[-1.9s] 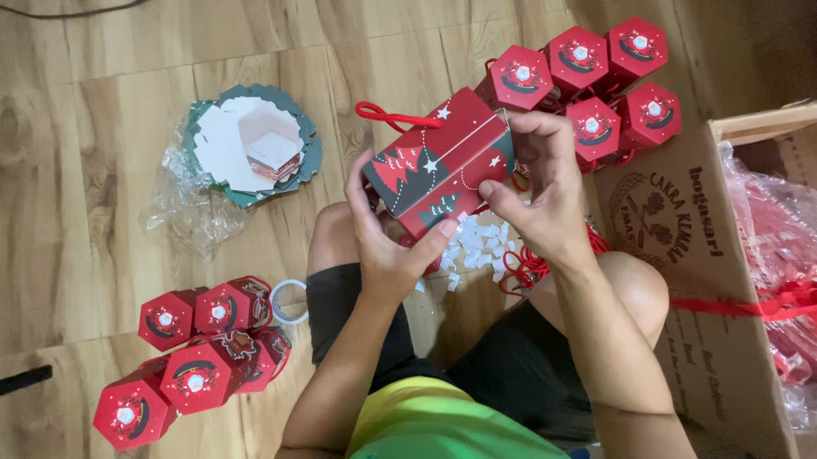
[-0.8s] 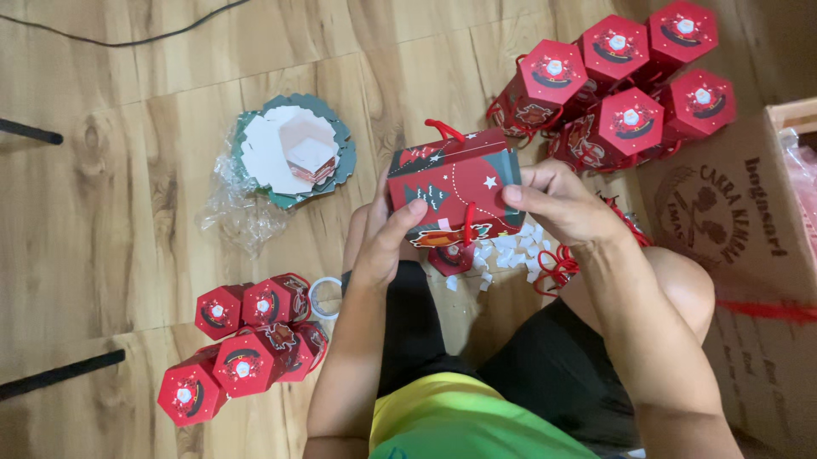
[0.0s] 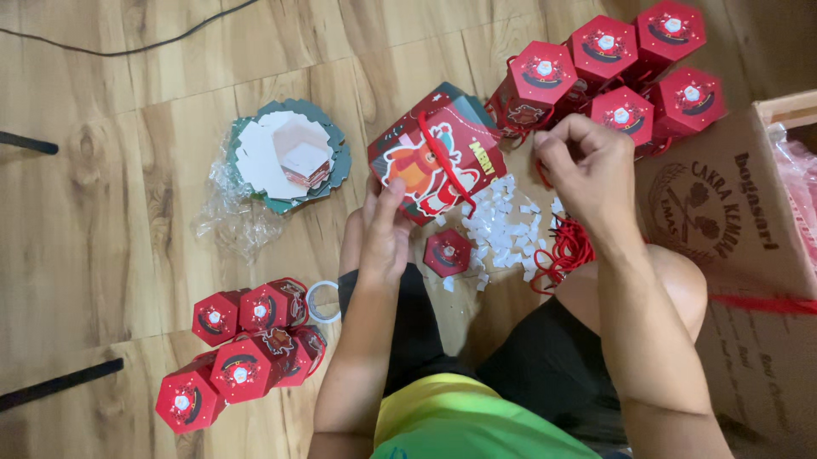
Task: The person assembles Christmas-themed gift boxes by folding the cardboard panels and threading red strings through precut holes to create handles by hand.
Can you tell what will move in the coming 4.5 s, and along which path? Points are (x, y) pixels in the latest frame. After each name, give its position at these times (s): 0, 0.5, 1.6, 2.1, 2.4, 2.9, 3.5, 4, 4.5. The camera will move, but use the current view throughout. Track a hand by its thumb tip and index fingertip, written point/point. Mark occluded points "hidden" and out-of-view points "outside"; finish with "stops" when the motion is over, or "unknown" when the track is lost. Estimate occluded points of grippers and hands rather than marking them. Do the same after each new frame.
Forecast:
red hexagonal Christmas gift box: (437, 153) (413, 137) (431, 143) (440, 143) (432, 138) (441, 140) (451, 167) (438, 173) (418, 163)
red handle cord: (443, 159) (408, 158) (430, 199) (454, 214) (446, 213) (449, 206) (440, 226) (442, 184) (439, 182)
left hand: (402, 187)/(389, 165) (349, 174)/(388, 167) (380, 184)/(408, 174) (437, 200)/(386, 167) (419, 193)/(381, 164) (426, 195)/(384, 150) (411, 189)/(400, 163) (395, 192)/(389, 162) (402, 201)/(371, 161)
right hand: (538, 146)/(537, 163) (454, 213)/(456, 216) (489, 166)/(488, 167) (497, 161)/(491, 167) (482, 166)/(488, 163) (483, 163)/(540, 89) (478, 201)/(478, 193) (467, 203)/(466, 201) (498, 134)/(512, 113)

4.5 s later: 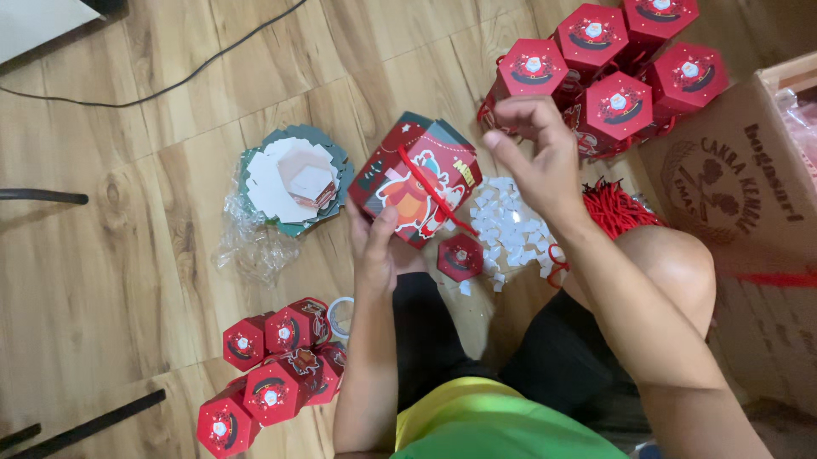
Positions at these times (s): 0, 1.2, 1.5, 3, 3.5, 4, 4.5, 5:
red hexagonal Christmas gift box: (415, 179) (422, 150) (424, 151) (448, 161) (444, 157) (424, 163) stops
red handle cord: (437, 194) (511, 140) (492, 129) (467, 154) (455, 172) (440, 159) (437, 173) (442, 178)
left hand: (402, 218)/(370, 181) (422, 164)/(366, 121) (369, 157)/(387, 154) (403, 180)/(428, 181) (422, 184)/(398, 178) (377, 188)/(408, 184) (387, 189)/(389, 179) (414, 194)/(374, 166)
right hand: (488, 142)/(500, 119) (520, 148)/(515, 162) (509, 154)/(510, 160) (490, 161)/(500, 149) (482, 166)/(492, 157) (465, 173)/(473, 157) (464, 167)/(466, 166) (464, 176)/(485, 130)

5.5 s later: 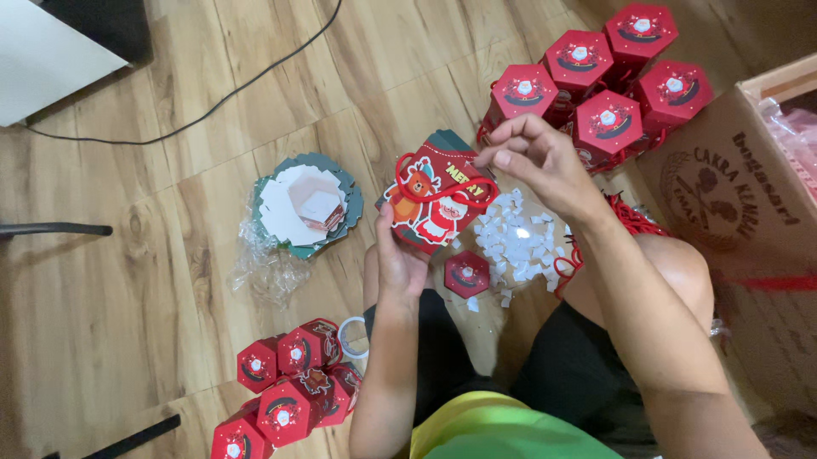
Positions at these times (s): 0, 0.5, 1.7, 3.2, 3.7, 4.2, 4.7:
red hexagonal Christmas gift box: (437, 194) (450, 207) (377, 256) (480, 209) (434, 222) (474, 150) (469, 138)
red hexagonal Santa lid: (467, 274) (467, 274) hidden (529, 189) (475, 210) (504, 135) (474, 126)
red handle cord: (440, 194) (445, 213) (321, 288) (477, 245) (430, 242) (435, 174) hidden
left hand: (387, 211)/(415, 206) (404, 210)/(421, 207) (309, 260)/(330, 240) (468, 275)/(398, 192) (392, 259)/(368, 192) (427, 176)/(417, 146) (459, 144)/(457, 139)
right hand: (496, 164)/(491, 145) (473, 223)/(466, 216) (452, 308)/(467, 266) (506, 253)/(507, 147) (508, 254)/(493, 133) (497, 200)/(509, 100) (481, 162)/(487, 114)

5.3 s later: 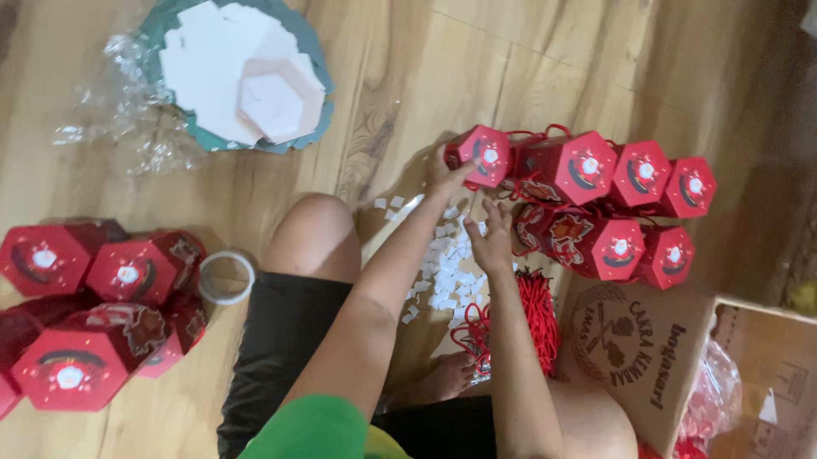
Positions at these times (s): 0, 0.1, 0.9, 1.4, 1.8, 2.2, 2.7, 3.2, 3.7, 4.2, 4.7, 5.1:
red hexagonal Christmas gift box: (92, 357) (92, 357) (57, 381) (159, 333) (458, 321) (488, 303) (443, 285) (471, 273) (484, 279) (504, 296) stops
red hexagonal Santa lid: (70, 372) (70, 372) (26, 407) (143, 346) (499, 382) (551, 328) (493, 292) (485, 315) stops
red handle cord: hidden hidden hidden hidden hidden hidden hidden hidden (528, 301) (539, 338) (530, 342) (526, 343)
left hand: (492, 158)/(461, 138) (477, 151)/(433, 136) (203, 403)/(196, 392) (111, 418)/(117, 340) (418, 350)/(425, 288) (475, 329)/(466, 270) (417, 276)/(434, 273) (448, 263)/(459, 280) (461, 270)/(468, 288) (485, 288)/(487, 301) (503, 308)/(470, 288) (501, 317)/(473, 289)
right hand: (464, 220)/(483, 200) (454, 216)/(468, 197) (76, 452)/(8, 368) (155, 404)/(139, 276) (484, 372)/(500, 269) (518, 345)/(524, 282) (479, 296)/(498, 282) (513, 289)/(517, 288) (534, 301)/(534, 303) (549, 344)/(558, 334) (540, 338)/(542, 334) (533, 337)/(540, 332)

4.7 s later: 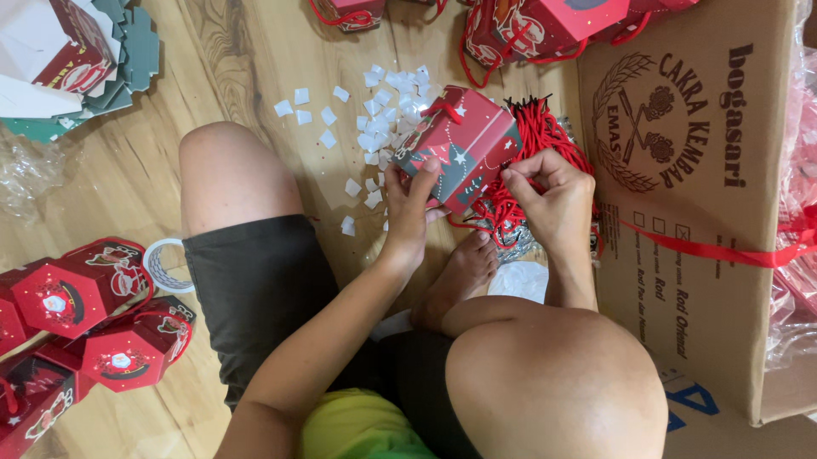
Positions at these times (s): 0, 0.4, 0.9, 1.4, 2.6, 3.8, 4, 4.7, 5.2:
red hexagonal Christmas gift box: (457, 149) (459, 151) (455, 156) (459, 161) (464, 204) (454, 187) (450, 169) (433, 150) (445, 154)
red handle cord: (500, 191) (498, 195) (497, 195) (491, 205) (493, 239) (494, 190) (495, 158) (507, 143) (570, 170)
left hand: (438, 165)/(411, 162) (450, 178)/(415, 161) (438, 169)/(416, 164) (445, 179)/(419, 156) (457, 194)/(443, 160) (420, 162)/(432, 175) (405, 152)/(432, 173) (377, 145)/(411, 163) (407, 164)/(402, 163)
right hand: (511, 180)/(512, 174) (505, 184)/(511, 173) (501, 180)/(503, 172) (492, 194)/(504, 169) (476, 232)/(474, 205) (518, 174)/(517, 158) (497, 217)/(497, 153) (551, 189)/(555, 207) (660, 183)/(678, 168)

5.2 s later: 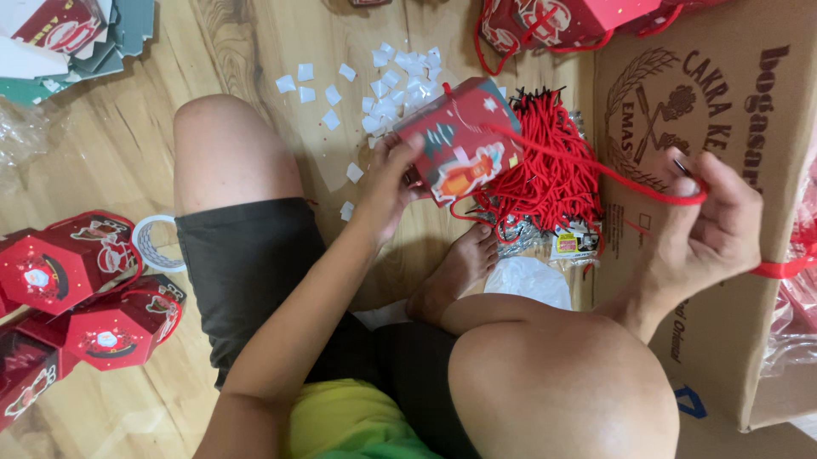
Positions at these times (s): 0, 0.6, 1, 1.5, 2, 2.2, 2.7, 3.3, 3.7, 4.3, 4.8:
red hexagonal Christmas gift box: (460, 140) (513, 146) (490, 131) (511, 138) (517, 139) (518, 140) (523, 145) (512, 138) (513, 141) (515, 147) (502, 138)
red handle cord: (594, 166) (640, 211) (637, 219) (510, 233) (533, 244) (534, 243) (532, 248) (528, 244) (521, 234) (505, 232) (506, 228)
left hand: (419, 149)/(412, 148) (503, 231)/(448, 151) (424, 149)/(456, 141) (428, 143)/(488, 153) (445, 151)/(490, 156) (449, 157)/(486, 157) (460, 170)/(466, 159) (450, 156)/(474, 153) (432, 145)/(492, 157) (437, 144)/(491, 167) (429, 145)/(482, 163)
right hand: (690, 184)/(711, 170) (648, 185)/(648, 189) (678, 214)/(677, 220) (570, 260)/(567, 258) (602, 192)/(603, 183) (601, 178)/(595, 177) (589, 176)/(583, 174) (581, 189)/(578, 186) (587, 193)/(588, 189) (555, 194)/(554, 195) (564, 179)/(565, 178)

